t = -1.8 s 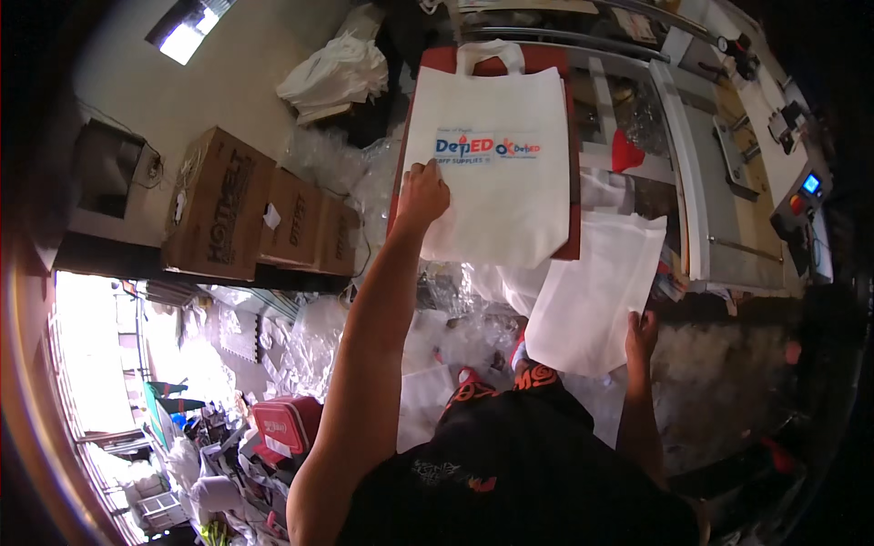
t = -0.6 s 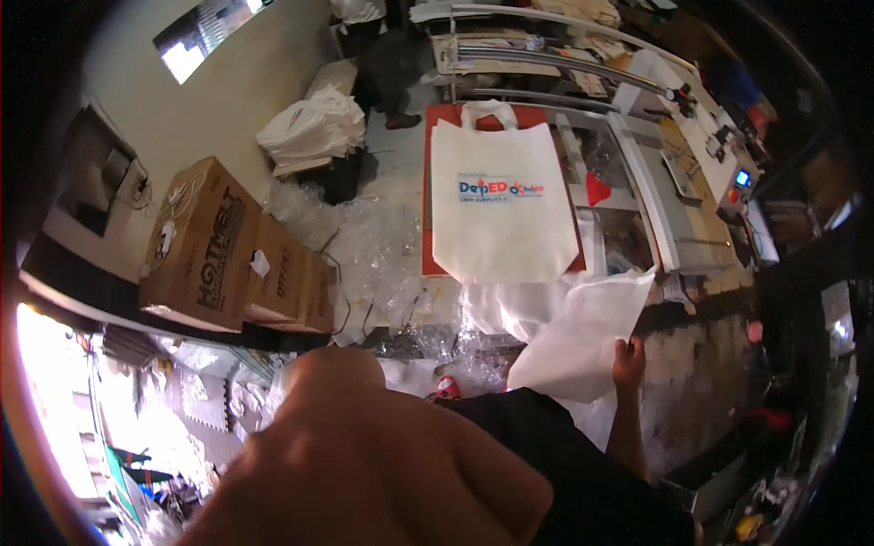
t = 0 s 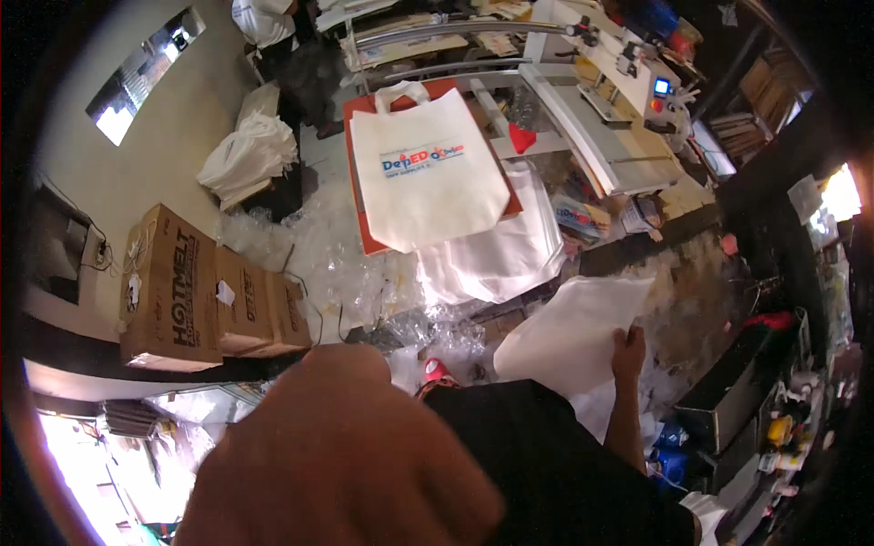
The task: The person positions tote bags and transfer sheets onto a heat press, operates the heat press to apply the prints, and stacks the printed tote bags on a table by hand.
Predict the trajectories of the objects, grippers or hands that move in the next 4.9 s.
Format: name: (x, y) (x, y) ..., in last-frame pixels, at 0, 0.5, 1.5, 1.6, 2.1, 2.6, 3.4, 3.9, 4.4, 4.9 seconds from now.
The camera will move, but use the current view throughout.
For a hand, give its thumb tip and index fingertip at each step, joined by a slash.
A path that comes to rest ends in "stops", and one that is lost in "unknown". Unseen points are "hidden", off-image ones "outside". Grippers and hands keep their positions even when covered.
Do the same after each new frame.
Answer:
white tote bag: (571, 334) (611, 380) (448, 140) (429, 60) (426, 177) stops
right hand: (621, 330)/(626, 333) (661, 372)/(660, 369) (568, 72)/(558, 61) (601, 49)/(596, 36) (491, 177)/(486, 169) (495, 188)/(505, 176) (577, 241)/(578, 238) (578, 230)/(581, 223) (584, 228)/(586, 222) (589, 214)/(590, 208)

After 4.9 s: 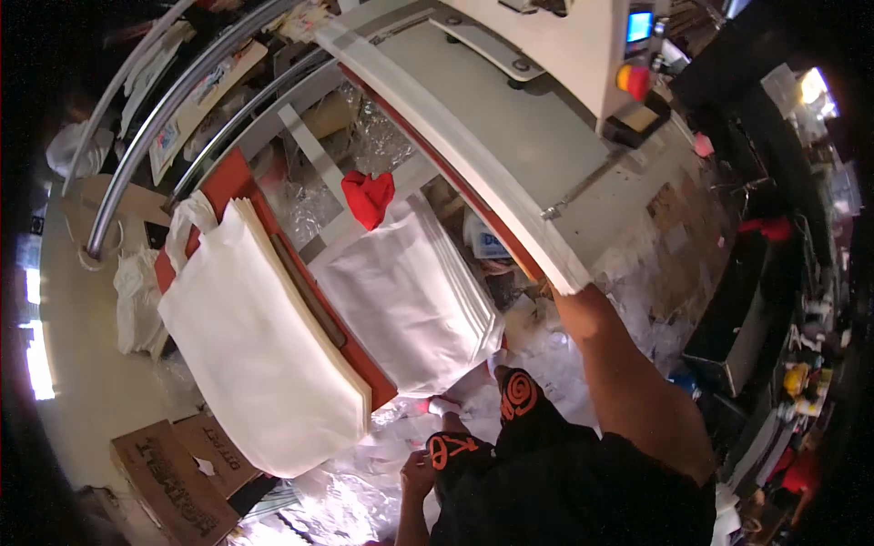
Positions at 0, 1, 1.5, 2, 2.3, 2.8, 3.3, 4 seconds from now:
sliding heat press head: (526, 89) (526, 89) (526, 89) (526, 89) (526, 89) (526, 89) (496, 64) (450, 82)
left hand: (430, 458)/(427, 453) (218, 365)/(220, 365) (244, 406)/(230, 392) stops
right hand: (520, 235)/(520, 224) (288, 345)/(269, 329) (300, 344)/(287, 337) (300, 344)/(288, 336) (300, 343)/(289, 336) (297, 341)/(281, 328) (603, 161)/(631, 129) (541, 162)/(556, 140)

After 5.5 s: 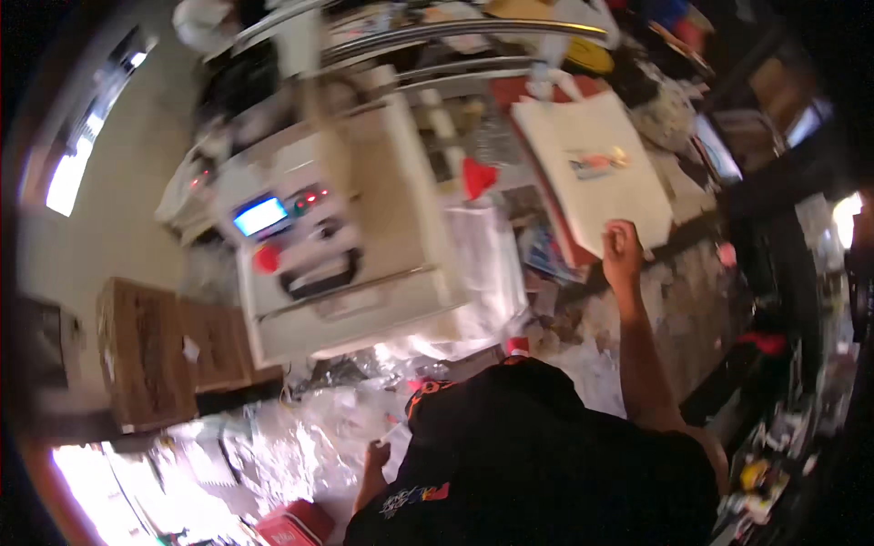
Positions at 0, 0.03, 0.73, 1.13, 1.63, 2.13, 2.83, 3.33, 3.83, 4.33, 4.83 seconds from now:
white tote bag: hidden hidden (464, 277) (464, 277) (464, 277) (474, 284) (498, 313) (626, 393) (686, 240) (617, 163) (611, 184)
DepED logo transfer sheet: (598, 162) (598, 162) (587, 175) (613, 173) hidden hidden hidden hidden hidden hidden hidden
left hand: (382, 436)/(376, 435) (396, 440)/(389, 439) (460, 458)/(451, 458) (482, 467)/(475, 467) (502, 488)/(500, 484) (583, 492)/(583, 493) (580, 475)/(582, 471) (571, 436)/(562, 425) (647, 221)/(624, 195) (571, 179)/(561, 161) (571, 204)/(559, 189)
right hand: (608, 236)/(610, 227) (624, 230)/(626, 223) (622, 157)/(623, 149) (618, 205)/(620, 203) (562, 308)/(566, 303) (493, 283)/(511, 277) (537, 304)/(528, 300) (645, 339)/(627, 314) (728, 163)/(708, 155) (660, 156)/(653, 143) (650, 184)/(648, 174)

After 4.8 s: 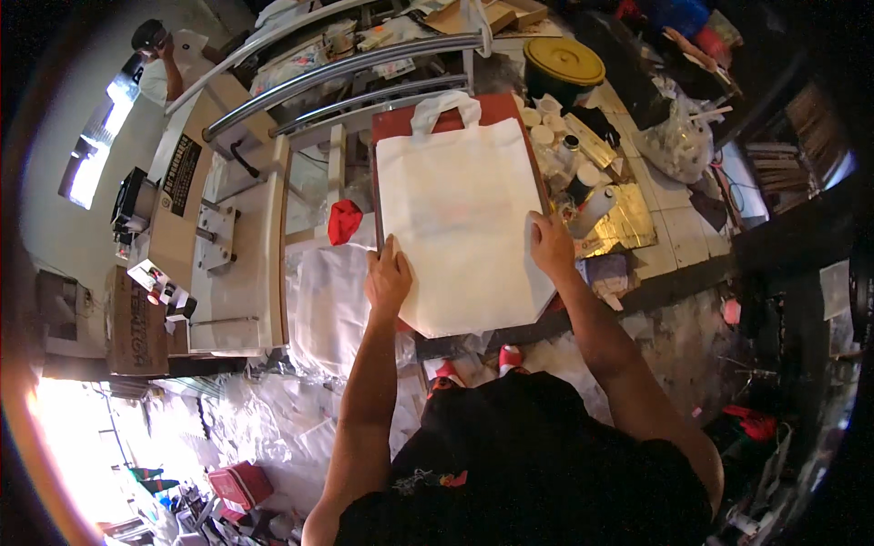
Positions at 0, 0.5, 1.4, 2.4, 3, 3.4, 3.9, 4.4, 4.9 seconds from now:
DepED logo transfer sheet: hidden hidden hidden hidden hidden (498, 309) (491, 386) (482, 228) (466, 209)
left hand: (401, 255)/(392, 238) (458, 224)/(454, 206) (398, 301)/(387, 288) (362, 386)/(354, 382) (370, 484)/(372, 484) (382, 471)/(381, 468) (456, 398)/(448, 366) (398, 260)/(385, 240) (429, 255)/(417, 234)
right hand: (536, 226)/(534, 213) (492, 249)/(496, 213) (515, 242)/(521, 219) (571, 296)/(567, 298) (495, 313)/(510, 314) (506, 320)/(509, 318) (491, 371)/(489, 363) (526, 193)/(524, 186) (514, 228)/(519, 205)

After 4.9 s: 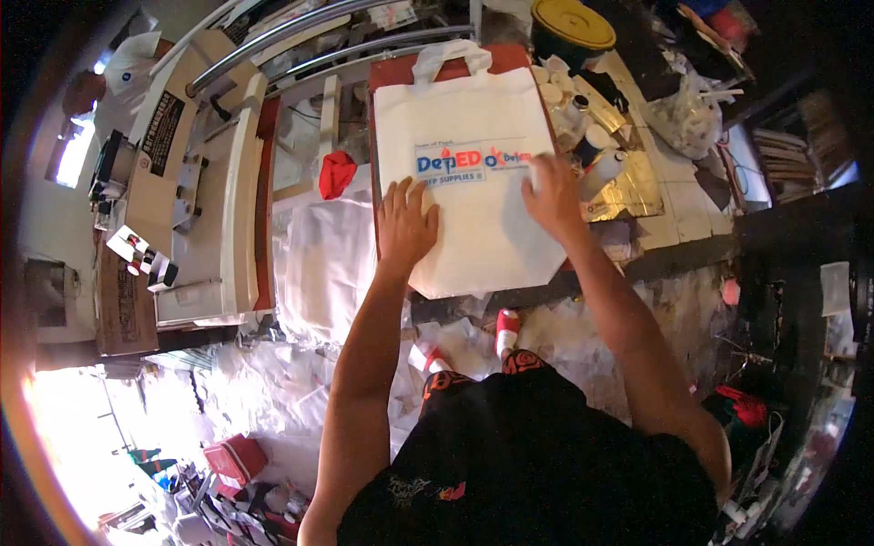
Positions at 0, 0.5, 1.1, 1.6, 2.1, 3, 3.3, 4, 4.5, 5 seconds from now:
sliding heat press head: (184, 191) (184, 191) (184, 191) (184, 191) (184, 191) (194, 190) (222, 202) (342, 161) (425, 138) (433, 125)
left hand: (432, 208)/(419, 184) (430, 208)/(420, 186) (427, 208)/(418, 187) (429, 208)/(420, 186) (423, 204)/(411, 181) (188, 258)/(180, 261) (218, 285)/(203, 274) (353, 452)/(351, 452) (326, 436)/(332, 437) (268, 395)/(271, 396)
right hand: (527, 182)/(533, 157) (526, 195)/(536, 171) (527, 195)/(532, 173) (527, 194)/(536, 172) (526, 193)/(536, 169) (626, 340)/(632, 339) (598, 212)/(599, 202) (318, 224)/(354, 199) (428, 198)/(462, 197) (460, 197)/(493, 195)

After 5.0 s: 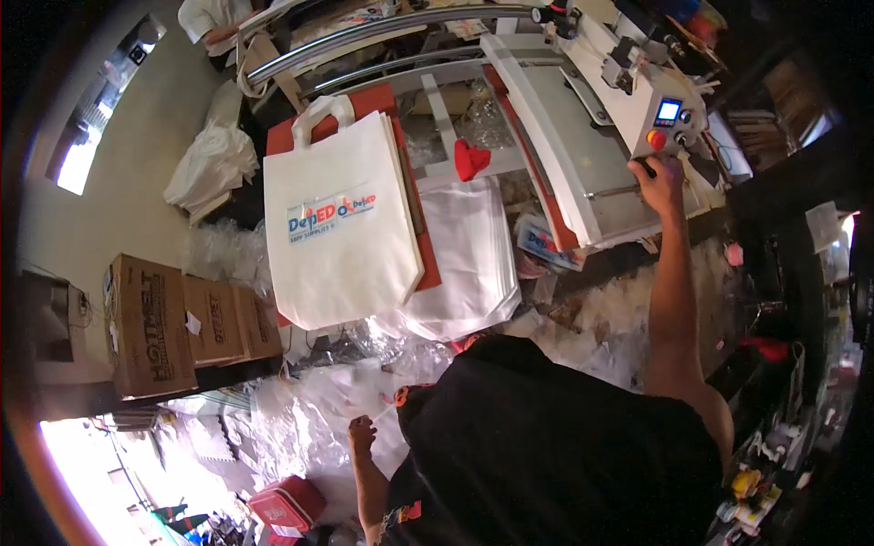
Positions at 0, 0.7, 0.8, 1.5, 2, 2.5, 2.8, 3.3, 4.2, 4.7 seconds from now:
white tote bag: (464, 259) (464, 259) (464, 259) (464, 259) (464, 259) (461, 258) (472, 263) (462, 348) (219, 178) (308, 237)
DepED logo transfer sheet: (332, 216) (333, 212) (337, 213) (413, 386) hidden hidden hidden hidden hidden hidden
sliding heat press head: (601, 116) (563, 117) stops
left hand: (366, 417)/(367, 418) (312, 425)/(315, 423) (305, 429)/(308, 428) (316, 405)/(318, 404) (358, 437)/(358, 440) (389, 489)/(390, 488) (399, 438)/(395, 442) (429, 372)/(417, 342) (171, 217)/(161, 202) (288, 268)/(282, 252)
right hand: (632, 165)/(646, 165) (387, 176)/(396, 167) (388, 178)/(395, 170) (462, 362)/(462, 356) (531, 309)/(543, 306) (492, 269)/(507, 264) (519, 265)/(524, 260) (546, 322)/(544, 294) (371, 110)/(361, 64) (417, 225)/(412, 208)

